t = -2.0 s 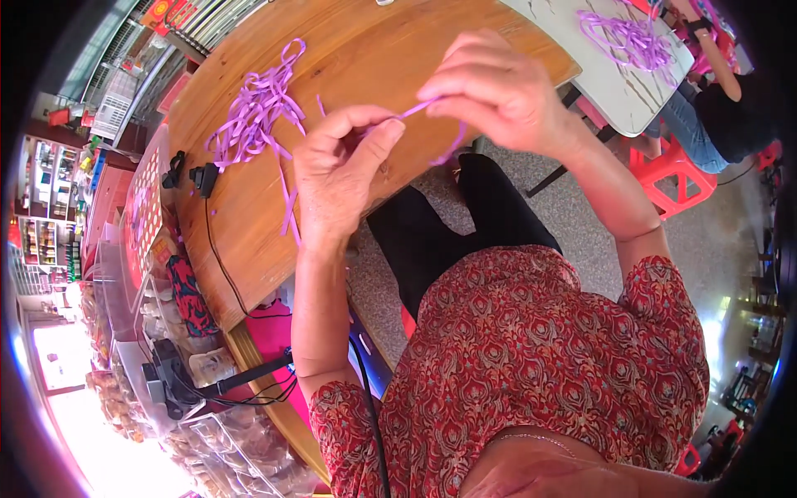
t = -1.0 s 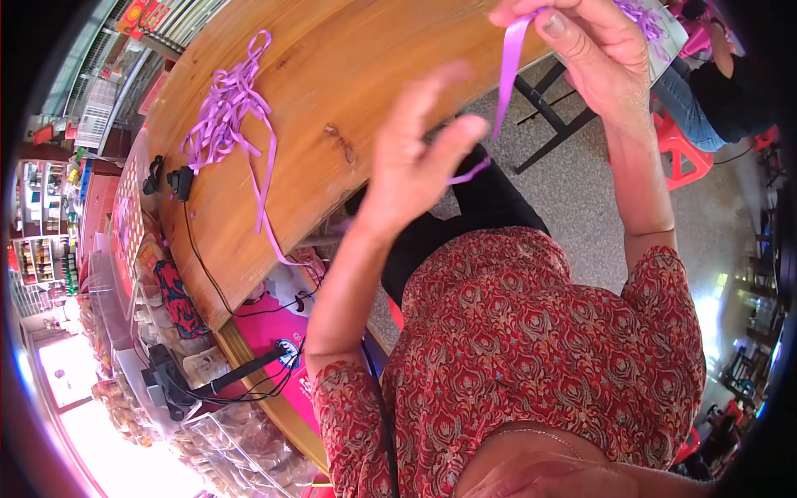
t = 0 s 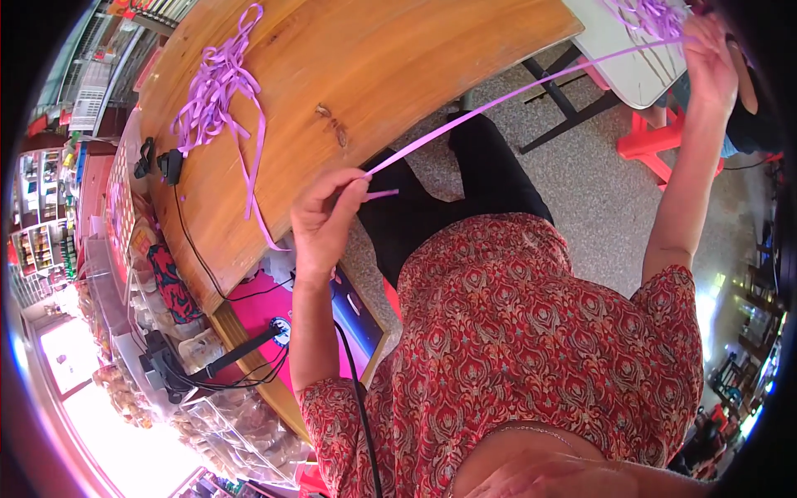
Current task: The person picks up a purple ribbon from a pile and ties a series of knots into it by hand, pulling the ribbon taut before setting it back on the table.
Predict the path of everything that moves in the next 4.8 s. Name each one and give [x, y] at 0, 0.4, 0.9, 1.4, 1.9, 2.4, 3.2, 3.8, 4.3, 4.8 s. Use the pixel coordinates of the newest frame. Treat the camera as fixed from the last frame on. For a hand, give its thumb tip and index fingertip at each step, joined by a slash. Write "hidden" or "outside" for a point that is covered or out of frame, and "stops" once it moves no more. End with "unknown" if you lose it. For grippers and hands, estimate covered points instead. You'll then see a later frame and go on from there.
purple ribbon: [504, 97] [491, 107] [435, 101] [380, 160] [415, 174] [415, 194] [415, 168] [409, 184] [405, 179] [389, 163]
left hand: [362, 187]/[364, 177] [304, 219]/[303, 208] [255, 197]/[252, 187] [344, 141]/[329, 118] [351, 161]/[351, 142] [380, 164]/[378, 152] [395, 173]/[395, 175] [368, 166]/[365, 156] [387, 161]/[375, 144] [410, 172]/[388, 143]

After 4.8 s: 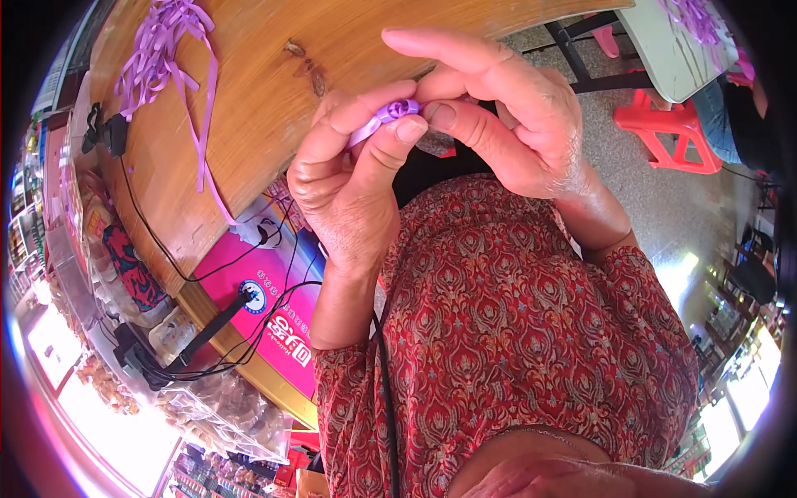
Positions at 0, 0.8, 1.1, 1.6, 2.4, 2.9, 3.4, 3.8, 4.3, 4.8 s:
purple ribbon: [396, 112] [402, 108] [407, 140] [404, 118] [431, 134] [435, 127] [455, 122] [471, 109] [482, 122] [476, 118]
left hand: [420, 125]/[395, 85] [388, 129]/[378, 98] [373, 123]/[374, 99] [403, 128]/[391, 111] [437, 150]/[414, 128] [439, 137]/[430, 121] [474, 174]/[463, 160] [504, 206]/[492, 186] [498, 172]/[487, 148] [491, 173]/[482, 164]
right hand: [433, 109]/[397, 35] [422, 117]/[397, 80] [421, 114]/[403, 89] [429, 117]/[409, 90] [454, 148]/[435, 113] [453, 140]/[447, 112] [484, 189]/[485, 155] [503, 222]/[515, 190] [497, 174]/[506, 145] [496, 184]/[505, 153]

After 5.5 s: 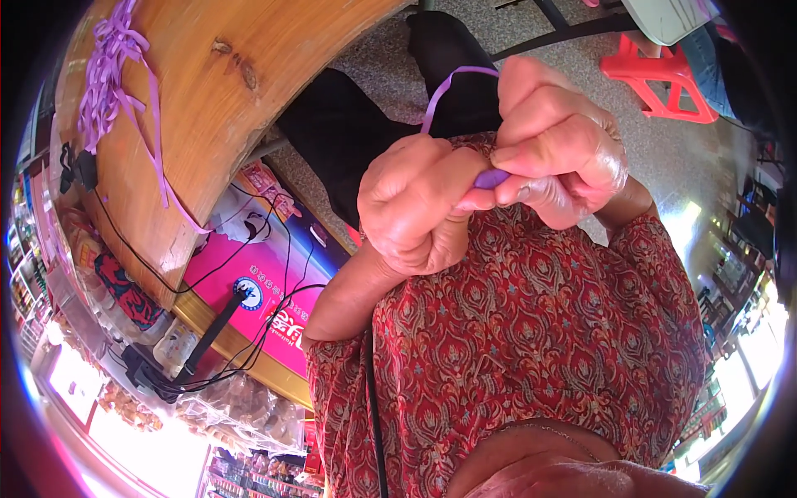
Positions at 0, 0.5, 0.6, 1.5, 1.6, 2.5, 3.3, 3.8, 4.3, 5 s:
purple ribbon: [446, 82] [461, 114] [449, 101] [446, 96] [445, 96] [444, 103] [447, 113] [446, 112] [453, 102] [438, 115]
left hand: [496, 176]/[486, 159] [458, 112]/[454, 108] [439, 105]/[443, 104] [431, 105]/[447, 93] [427, 103]/[443, 92] [440, 115]/[433, 99] [436, 123]/[435, 109] [441, 119]/[440, 110] [442, 115]/[439, 102] [463, 138]/[451, 121]
right hand: [486, 200]/[507, 165] [482, 130]/[477, 105] [472, 125]/[460, 91] [458, 99]/[460, 77] [459, 97]/[459, 76] [466, 105]/[461, 88] [467, 121]/[469, 116] [474, 123]/[467, 102] [480, 118]/[454, 57] [474, 132]/[477, 115]

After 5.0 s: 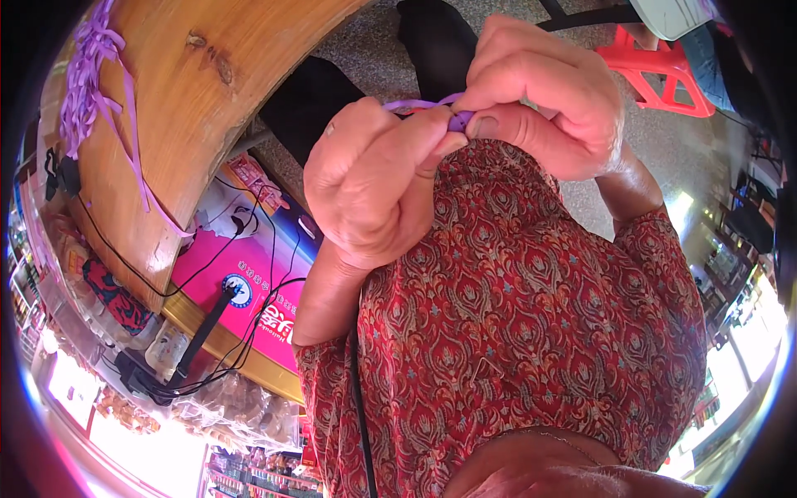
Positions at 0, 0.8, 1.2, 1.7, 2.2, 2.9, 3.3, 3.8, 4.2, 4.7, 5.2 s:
purple ribbon: [430, 106] [441, 102] [434, 110] [398, 101] [402, 113] [431, 108] [427, 102] [423, 96] [421, 98] [401, 79] [400, 115]
left hand: [457, 130]/[445, 112] [433, 111]/[419, 97] [435, 114]/[420, 98] [438, 134]/[429, 117] [441, 165]/[448, 141] [427, 117]/[422, 100] [417, 110]/[417, 94] [388, 94]/[411, 84] [406, 99]/[418, 87] [418, 124]/[412, 111] [430, 155]/[415, 131]
right hand: [470, 124]/[473, 106] [467, 132]/[453, 89] [454, 128]/[441, 76] [458, 136]/[456, 112] [468, 156]/[470, 159] [476, 64]/[469, 58] [443, 111]/[423, 65] [454, 91]/[427, 70] [450, 93]/[429, 67] [447, 125]/[433, 87] [455, 156]/[446, 123]

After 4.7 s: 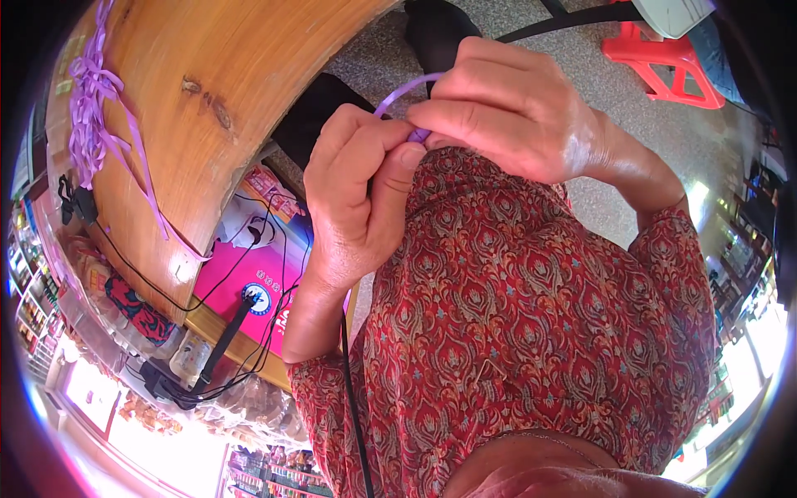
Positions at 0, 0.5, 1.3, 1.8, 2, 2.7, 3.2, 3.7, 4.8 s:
purple ribbon: [401, 91] [404, 126] [402, 122] [430, 125] [442, 101] [613, 44] hidden hidden hidden
left hand: [417, 143]/[409, 131] [432, 173]/[414, 151] [445, 202]/[434, 180] [413, 147]/[404, 127] [405, 131]/[404, 107] [364, 29]/[372, 6] [372, 24]/[384, 2] [421, 50]/[424, 26] [493, 58]/[484, 50]
right hand: [447, 141]/[428, 107] [457, 171]/[444, 141] [436, 170]/[451, 217] [470, 74]/[471, 133] [506, 50]/[498, 105] [688, 26]/[672, 30] unknown

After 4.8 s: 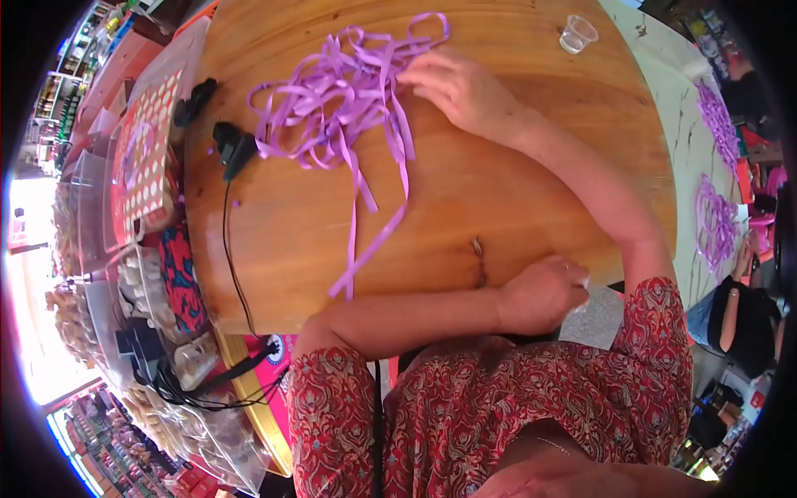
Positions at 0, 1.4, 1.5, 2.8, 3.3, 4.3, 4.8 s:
purple ribbon: [389, 77] [502, 182] [505, 182] [496, 151] [510, 162] [522, 170] [520, 170]
left hand: [574, 311]/[572, 304] [586, 248]/[576, 245] [585, 244]/[575, 241] [584, 238]/[586, 236] [575, 230]/[578, 227] [575, 216]/[583, 207] [573, 221]/[578, 212]
right hand: [419, 93]/[409, 82] [656, 249]/[649, 242] [658, 252]/[651, 244] [611, 252]/[598, 228] [594, 247]/[596, 234] [586, 237]/[588, 212] [578, 232]/[588, 207]

